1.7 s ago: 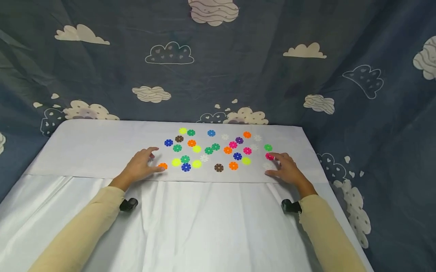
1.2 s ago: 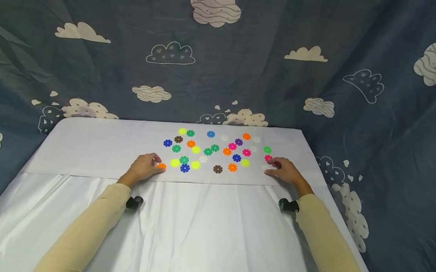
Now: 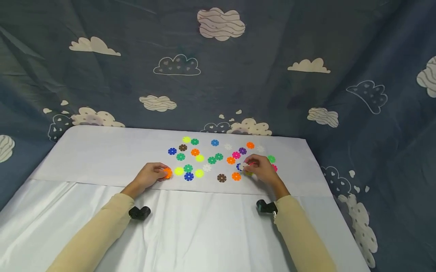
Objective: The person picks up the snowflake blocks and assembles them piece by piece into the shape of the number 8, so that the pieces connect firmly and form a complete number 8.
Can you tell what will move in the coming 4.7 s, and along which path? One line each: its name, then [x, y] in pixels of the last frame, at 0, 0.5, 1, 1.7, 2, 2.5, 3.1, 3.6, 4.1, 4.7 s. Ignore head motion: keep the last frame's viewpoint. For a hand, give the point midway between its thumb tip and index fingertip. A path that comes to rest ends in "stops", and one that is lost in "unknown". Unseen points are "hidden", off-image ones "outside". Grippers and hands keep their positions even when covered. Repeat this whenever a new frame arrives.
white snowflake block: [244, 167] [199, 157] [176, 163] [172, 167] stops
green snowflake block: [188, 168] [188, 168] [188, 168] [188, 168] [188, 168] [188, 168] [188, 168] [187, 167] [183, 161] [177, 159]
right hand: [250, 165] [204, 159] [184, 162] [180, 165] [179, 166] [180, 166] [194, 167] [195, 167] [191, 159] [184, 155]

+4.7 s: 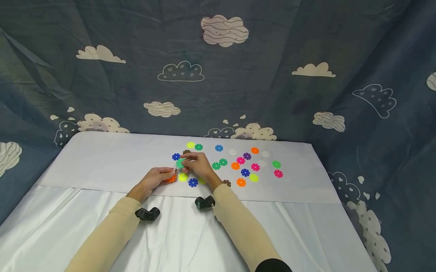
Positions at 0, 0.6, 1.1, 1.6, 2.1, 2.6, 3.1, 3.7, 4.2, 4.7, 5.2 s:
yellow snowflake block: [183, 178] [183, 178] [183, 178] [183, 178] [183, 178] [183, 178] [183, 178] [185, 172] [184, 165] stops
right hand: [188, 160] [186, 160] [186, 160] [185, 164] [185, 164] [183, 165] [188, 174] [192, 170] [192, 165] stops

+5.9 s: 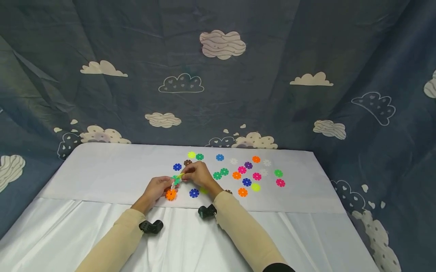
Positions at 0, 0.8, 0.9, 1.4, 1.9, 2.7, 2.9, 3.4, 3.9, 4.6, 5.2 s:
orange snowflake block: [171, 195] [179, 201] [181, 201] [188, 193] [186, 194] [188, 194] [187, 194] [188, 195] [188, 195] [189, 196] [195, 197]
white snowflake block: [172, 187] [178, 193] [179, 194] [183, 190] [182, 191] [182, 190] [182, 190] [183, 191] [183, 192] [185, 193] [188, 196]
green snowflake block: [176, 181] [179, 187] [179, 188] [178, 185] [176, 186] [177, 186] [177, 185] [178, 186] [178, 186] [180, 187] [181, 192]
yellow snowflake block: [181, 176] [185, 179] [185, 180] [181, 179] [176, 179] [177, 178] [177, 178] [178, 178] [177, 179] [178, 180] [179, 185]
dark blue snowflake block: [194, 193] [194, 193] [194, 193] [195, 192] [196, 181] [186, 163] [184, 165] [181, 169] [179, 171] [179, 173] [178, 178]
left hand: [180, 179] [192, 180] [192, 180] [187, 177] stops
right hand: [189, 175] [192, 177] [193, 177] [201, 191] [201, 183] [190, 166] [190, 167] [187, 165] [185, 168] [187, 170] [204, 181]

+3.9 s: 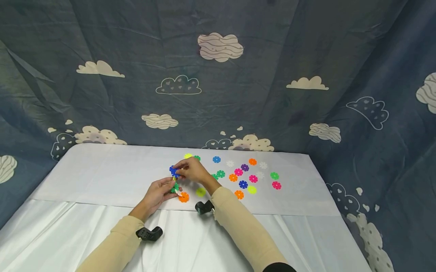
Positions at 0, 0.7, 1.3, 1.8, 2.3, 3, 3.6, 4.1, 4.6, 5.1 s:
orange snowflake block: [184, 197] [185, 198] [191, 199] [193, 199] [192, 200] [191, 200] [191, 202] [192, 204] [196, 204] [204, 194]
white snowflake block: [179, 193] [181, 195] [184, 198] [186, 197] [185, 198] [185, 199] [184, 201] [185, 202] [189, 204] [198, 197]
green snowflake block: [174, 188] [176, 189] [177, 194] [180, 194] [179, 195] [179, 195] [178, 197] [179, 198] [182, 202] [191, 197]
yellow snowflake block: [174, 181] [175, 182] [175, 186] [177, 186] [177, 187] [177, 187] [176, 189] [176, 192] [179, 195] [185, 194]
dark blue snowflake block: [175, 173] [175, 175] [174, 180] [175, 180] [175, 180] [175, 181] [175, 182] [175, 184] [176, 190] [180, 190]
yellow snowflake block: [201, 193] [201, 193] [201, 193] [200, 190] [182, 172] [181, 174] [179, 177] [178, 180] stops
right hand: [182, 170] [184, 171] [200, 183] [206, 188] [191, 172] [188, 173] [186, 174] [185, 177] [185, 180] [213, 184]

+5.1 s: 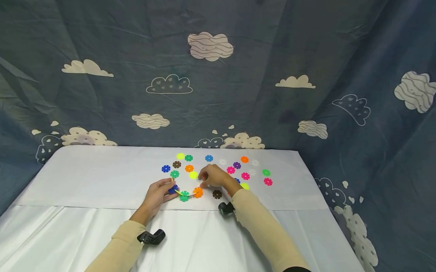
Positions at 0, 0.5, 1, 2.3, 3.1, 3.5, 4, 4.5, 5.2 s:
green snowflake block: [185, 196] [185, 197] [185, 197] [190, 199] [190, 199] [191, 200] stops
yellow snowflake block: [178, 193] [179, 194] [179, 194] [183, 197] [182, 197] [185, 199] stops
dark blue snowflake block: [173, 190] [174, 190] [174, 190] [177, 194] [176, 195] [178, 196] stops
yellow snowflake block: [173, 181] [174, 182] [173, 181] [174, 187] [173, 189] [174, 190] stops
white snowflake block: [202, 184] [193, 176] [175, 172] [171, 180] [170, 184] [172, 184] stops
brown snowflake block: [217, 194] [217, 194] hidden hidden [217, 194] [211, 185] [182, 173] [177, 176] [176, 179]
right hand: [206, 182] [199, 175] [180, 169] [178, 175] [222, 193] [217, 184] [189, 173] [185, 175] [183, 178]

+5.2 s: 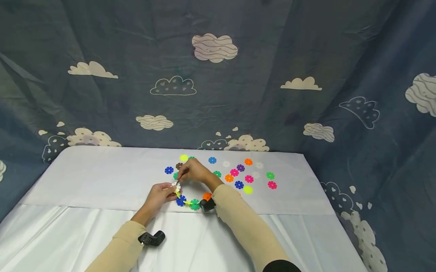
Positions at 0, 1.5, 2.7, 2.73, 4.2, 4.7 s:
orange snowflake block: [207, 196] [207, 185] hidden hidden hidden hidden
green snowflake block: [195, 204] [201, 195] [200, 198] [200, 198] [202, 197] [204, 197]
yellow snowflake block: [188, 203] [195, 197] [193, 200] [193, 200] [196, 199] [198, 199]
dark blue snowflake block: [181, 200] [187, 199] [186, 200] [186, 200] [188, 201] [192, 201]
orange snowflake block: hidden [231, 192] [177, 175] [177, 175] [174, 180] [175, 182]
right hand: [186, 180] [235, 192] [183, 171] [183, 172] [180, 177] [182, 176]

